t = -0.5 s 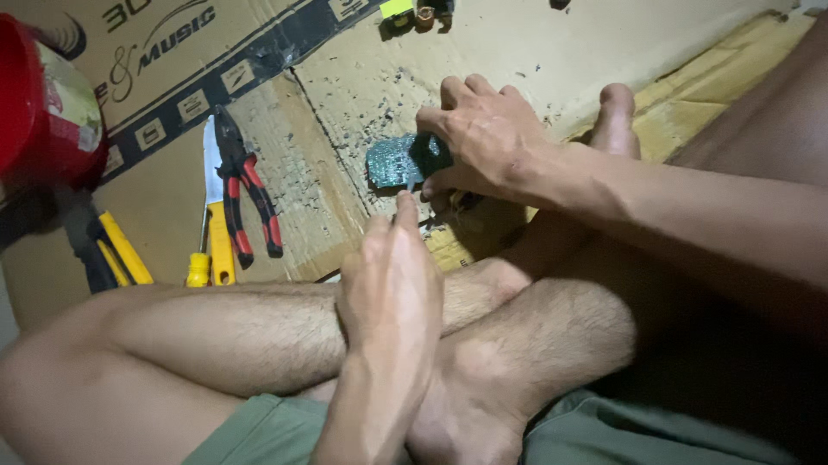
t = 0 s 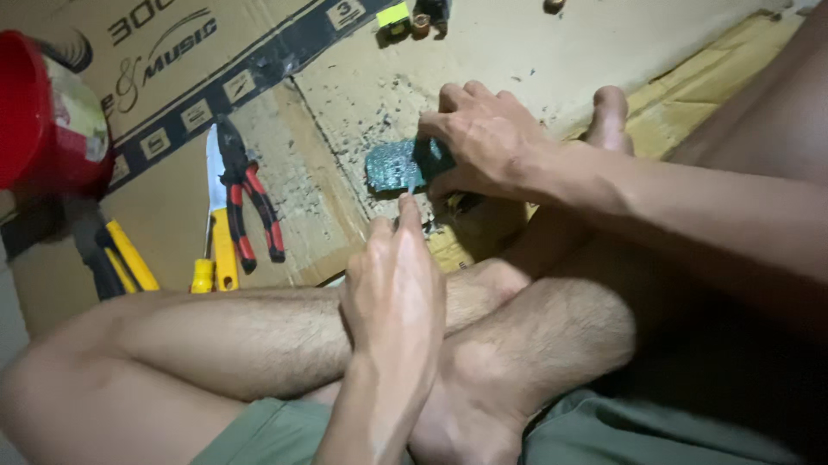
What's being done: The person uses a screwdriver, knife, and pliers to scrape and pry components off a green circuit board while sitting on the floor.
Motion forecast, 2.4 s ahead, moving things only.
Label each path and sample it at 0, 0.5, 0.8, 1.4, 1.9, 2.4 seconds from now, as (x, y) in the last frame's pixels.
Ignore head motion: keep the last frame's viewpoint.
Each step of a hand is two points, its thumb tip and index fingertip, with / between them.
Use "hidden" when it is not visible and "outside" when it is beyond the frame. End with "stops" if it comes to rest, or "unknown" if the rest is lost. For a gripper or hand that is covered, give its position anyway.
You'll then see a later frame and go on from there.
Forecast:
right hand: (452, 142)/(433, 138) (434, 191)/(433, 140) (445, 182)/(426, 141) (452, 152)/(433, 140) (436, 198)/(430, 137) (437, 197)/(431, 137)

